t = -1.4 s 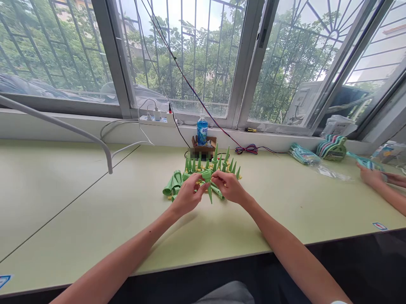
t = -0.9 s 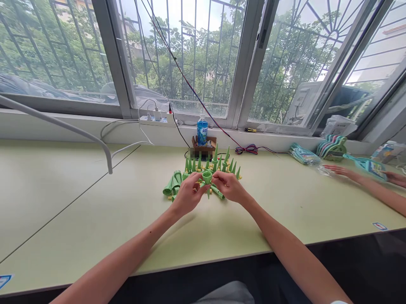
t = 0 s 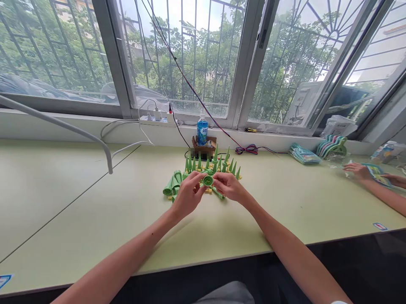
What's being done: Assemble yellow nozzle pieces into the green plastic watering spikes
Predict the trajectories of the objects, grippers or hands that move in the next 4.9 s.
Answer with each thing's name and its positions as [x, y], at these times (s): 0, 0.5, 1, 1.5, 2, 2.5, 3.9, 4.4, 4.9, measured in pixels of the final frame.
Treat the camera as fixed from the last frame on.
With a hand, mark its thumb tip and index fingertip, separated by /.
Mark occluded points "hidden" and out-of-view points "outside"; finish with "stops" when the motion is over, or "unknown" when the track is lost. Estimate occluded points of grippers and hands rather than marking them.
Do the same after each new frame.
left hand: [209, 184]/[212, 181] [204, 184]/[211, 181] [205, 184]/[206, 180] [206, 178]/[204, 184] [210, 179]/[206, 188] [212, 183]/[209, 176] [204, 173]/[203, 181] [209, 176]/[205, 184] [211, 178]/[206, 179]

